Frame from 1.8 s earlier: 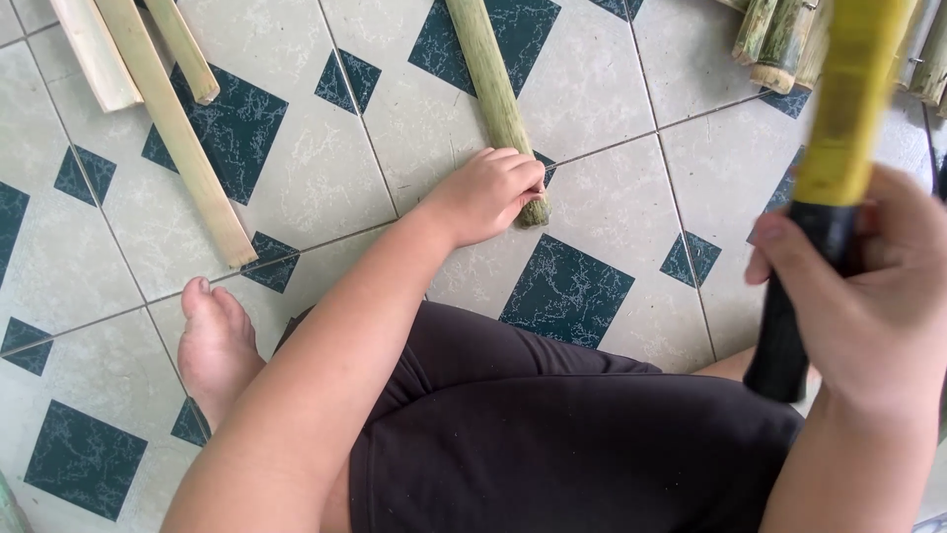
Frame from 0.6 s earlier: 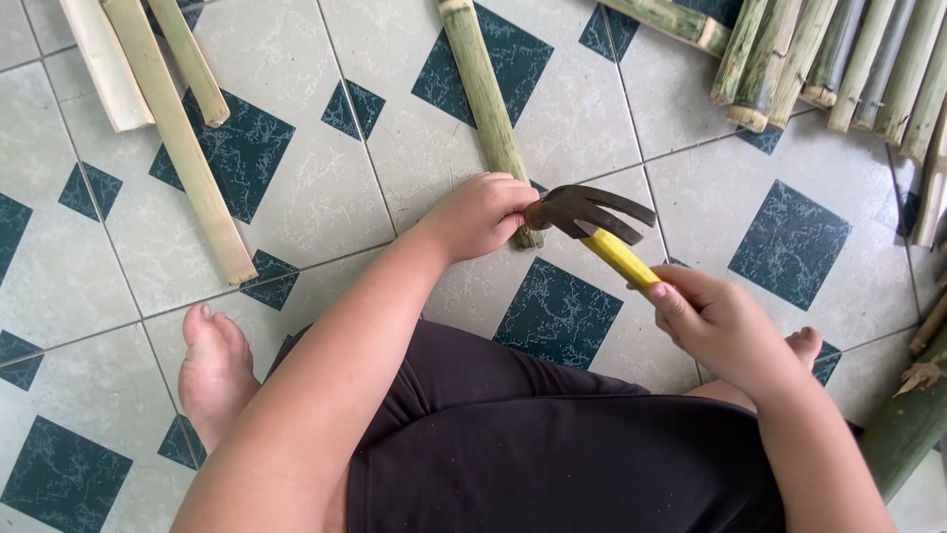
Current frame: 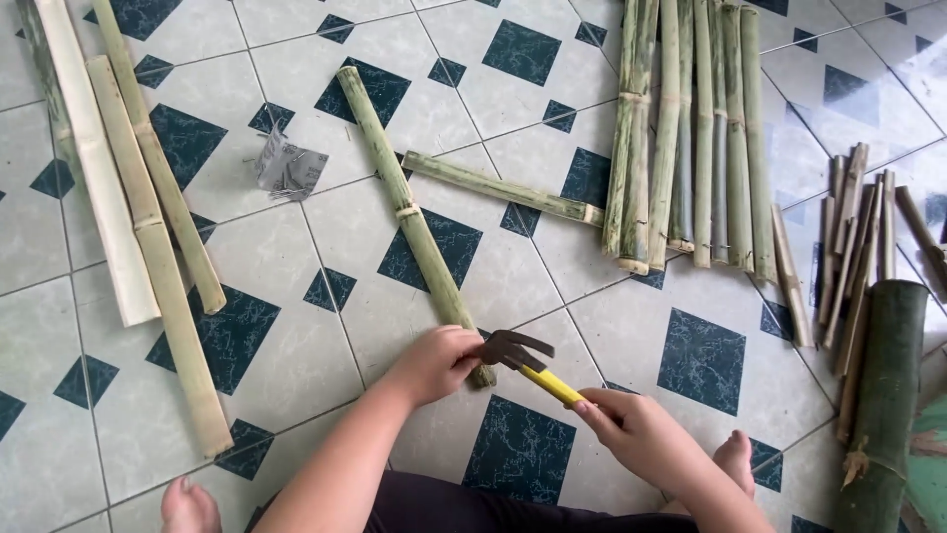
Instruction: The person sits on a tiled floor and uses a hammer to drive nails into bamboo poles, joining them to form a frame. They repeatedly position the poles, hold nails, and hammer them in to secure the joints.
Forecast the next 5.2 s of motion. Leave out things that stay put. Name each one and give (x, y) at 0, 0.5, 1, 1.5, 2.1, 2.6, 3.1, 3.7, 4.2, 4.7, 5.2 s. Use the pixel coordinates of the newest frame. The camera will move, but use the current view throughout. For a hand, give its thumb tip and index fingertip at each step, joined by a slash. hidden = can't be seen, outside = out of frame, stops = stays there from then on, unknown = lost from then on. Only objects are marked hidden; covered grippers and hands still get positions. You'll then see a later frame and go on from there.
claw hammer with yellow and black handle: (556, 386) (564, 378) (565, 379) (561, 389) (555, 397) (569, 386) (572, 372) (567, 388) (564, 395) (564, 388) (562, 378)
right hand: (575, 407)/(575, 415) (582, 400)/(577, 410) (582, 400)/(578, 403) (578, 409)/(576, 409) (572, 415)/(572, 413) (586, 407)/(583, 397) (589, 395)/(589, 392) (581, 406)/(579, 395) stops

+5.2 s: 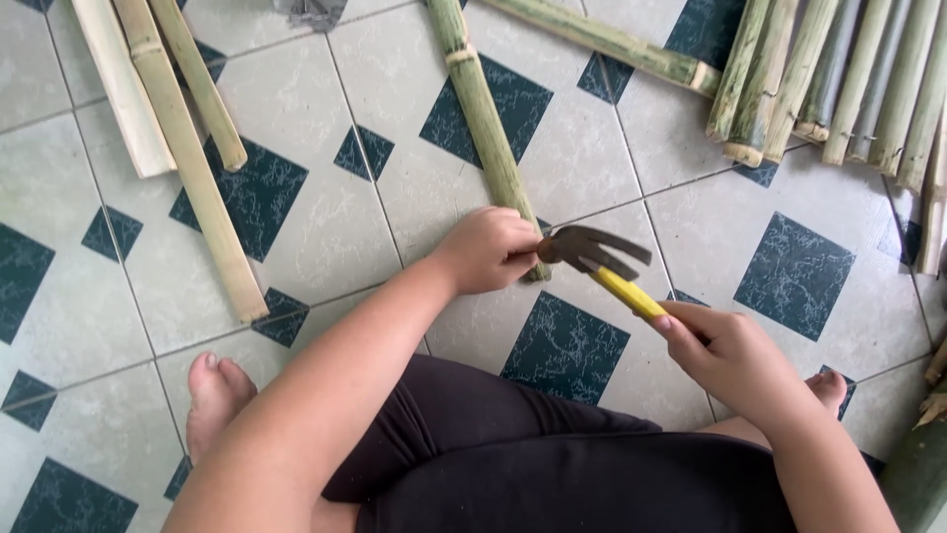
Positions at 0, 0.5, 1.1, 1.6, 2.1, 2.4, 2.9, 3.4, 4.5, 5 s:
claw hammer with yellow and black handle: (636, 299) (637, 308) (633, 304) (636, 299) (645, 302) (642, 309) (646, 309) (649, 313) (663, 274) (687, 263)
green bamboo pole: (468, 77) (468, 77) (468, 77) (468, 77) (468, 77) (468, 77) (468, 77) (468, 77) (470, 128) (482, 132)
left hand: (533, 257)/(538, 259) (534, 264)/(527, 262) (532, 266)/(525, 260) (537, 260)/(523, 258) (542, 262)/(530, 263) (540, 267)/(533, 261) (537, 266)/(528, 263) (538, 263)/(531, 260) (518, 268)/(550, 247) (532, 223)/(523, 171)
right hand: (662, 329)/(654, 324) (655, 331)/(653, 321) (650, 331)/(647, 322) (656, 327)/(652, 318) (665, 330)/(662, 327) (656, 333)/(654, 327) (663, 332)/(660, 327) (667, 330)/(663, 329) (686, 296)/(685, 307) (690, 286)/(700, 306)

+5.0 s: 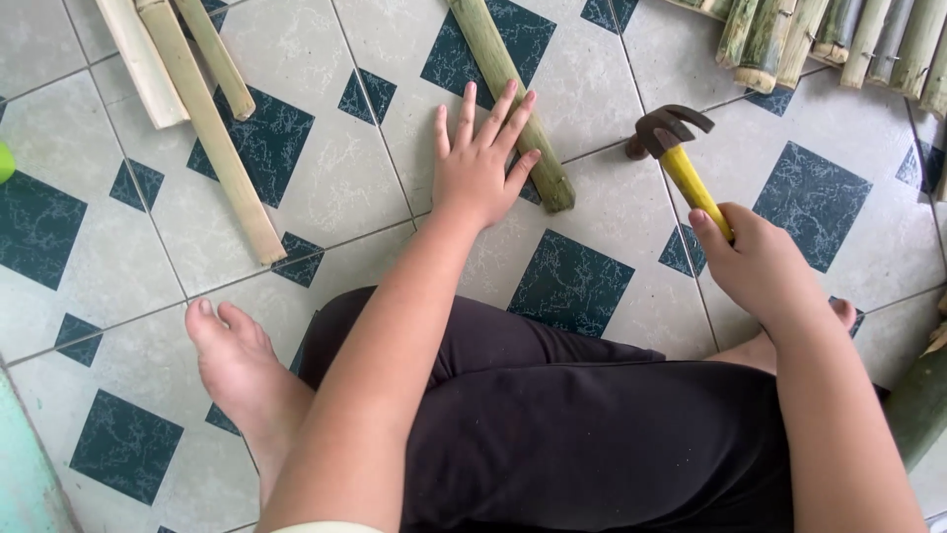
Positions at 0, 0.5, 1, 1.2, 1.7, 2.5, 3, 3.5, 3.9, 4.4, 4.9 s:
claw hammer with yellow and black handle: (695, 192) (630, 211) (622, 225) (612, 230) (615, 228) (640, 215) (626, 220) (654, 216) (614, 220) (708, 206) (625, 216)
left hand: (540, 153)/(531, 97) (508, 141)/(523, 92) (504, 141)/(523, 91) (503, 139)/(522, 92) (503, 141)/(518, 93) (498, 140)/(515, 92) stops
right hand: (696, 215)/(705, 236) (643, 251)/(633, 275) (632, 256)/(642, 279) (623, 260)/(633, 277) (623, 261)/(631, 280) (646, 237)/(630, 273) (629, 243)/(627, 275) (661, 242)/(648, 273) (618, 251)/(619, 285) (695, 229)/(676, 261) (628, 242)/(620, 276)

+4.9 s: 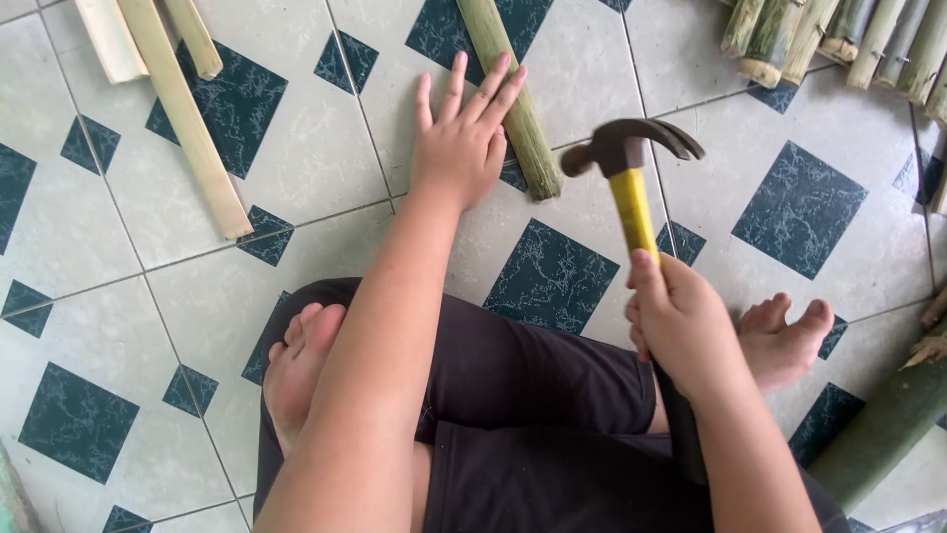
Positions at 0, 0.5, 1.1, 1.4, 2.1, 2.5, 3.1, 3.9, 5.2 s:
claw hammer with yellow and black handle: (638, 225) (678, 219) (671, 228) stops
small metal nail: (557, 165) (557, 165) (557, 165) (557, 165) (557, 165) (503, 280) (529, 231) (561, 171) (547, 168)
left hand: (498, 118)/(521, 64) (502, 123)/(526, 72) (506, 128)/(528, 77) (507, 129)/(529, 82) (508, 131)/(530, 79) (508, 131)/(528, 80) stops
right hand: (639, 254)/(625, 288) (680, 238)/(677, 294) (571, 269)/(578, 242) (449, 286)/(433, 271) (570, 276)/(575, 276) (512, 284)/(516, 281) (564, 199)/(562, 196) (562, 169)/(562, 167) (552, 171)/(552, 171)

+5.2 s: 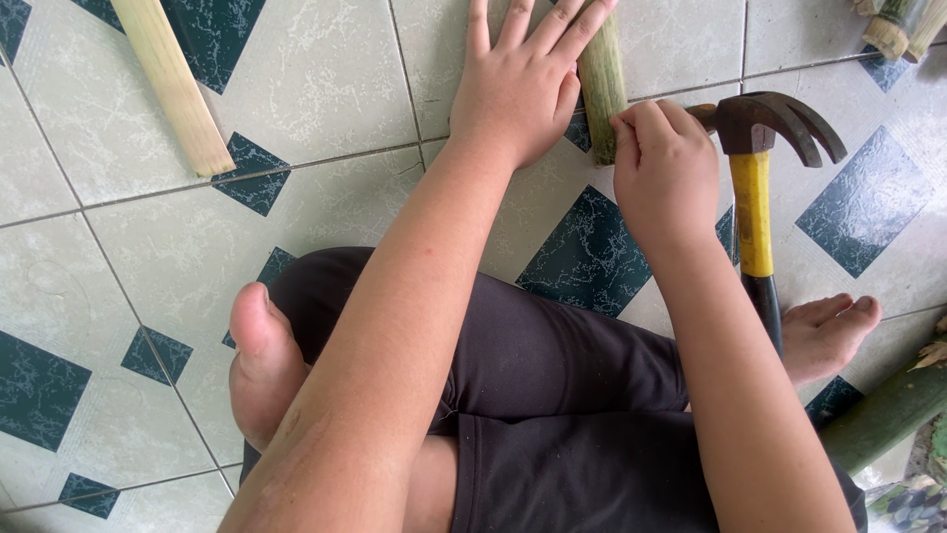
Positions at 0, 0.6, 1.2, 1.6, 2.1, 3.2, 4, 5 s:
left hand: (568, 58)/outside (566, 59)/outside (565, 58)/outside (567, 58)/outside (563, 58)/outside (562, 59)/(587, 2) (558, 55)/(579, 11) (562, 55)/outside
right hand: (626, 128)/(627, 128) (629, 145)/(627, 115) (622, 134)/(630, 133) (617, 132)/(626, 129) (619, 121)/(628, 129) (617, 127)/(642, 118) (622, 120)/(632, 120) (718, 222)/(720, 246)

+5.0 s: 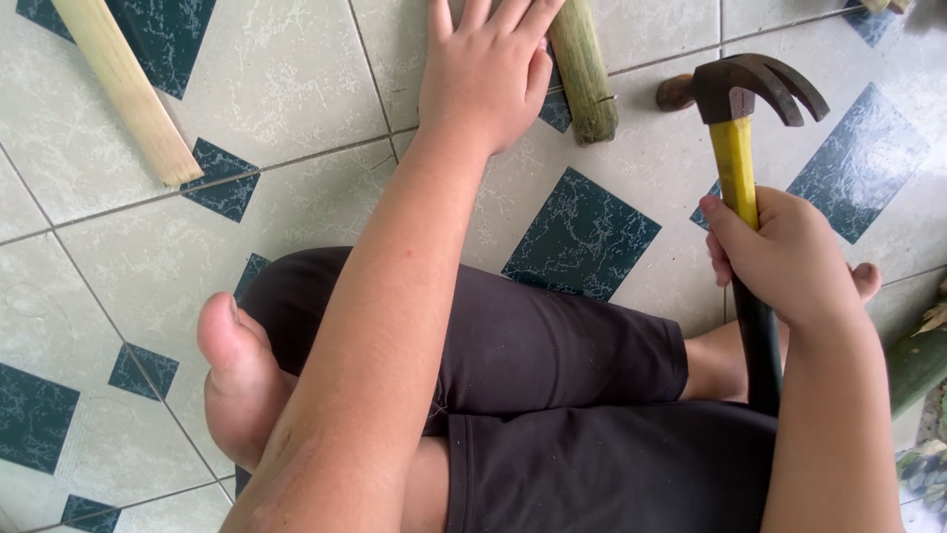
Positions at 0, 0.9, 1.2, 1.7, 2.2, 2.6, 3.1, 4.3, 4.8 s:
claw hammer with yellow and black handle: (738, 192) (710, 210) (760, 219) (729, 202) (763, 199) (718, 248) (716, 208) (752, 207) (704, 198)
left hand: (539, 36)/outside (533, 38)/outside (531, 36)/outside (529, 29)/outside (528, 29)/outside (528, 24)/outside stops
right hand: (715, 204)/(719, 229) (681, 226)/(700, 244) (717, 221)/(719, 233) (706, 205)/(698, 250) (714, 204)/(702, 240) (676, 237)/(701, 261) (693, 223)/(703, 241) (717, 208)/(709, 241) (672, 209)/(677, 249)

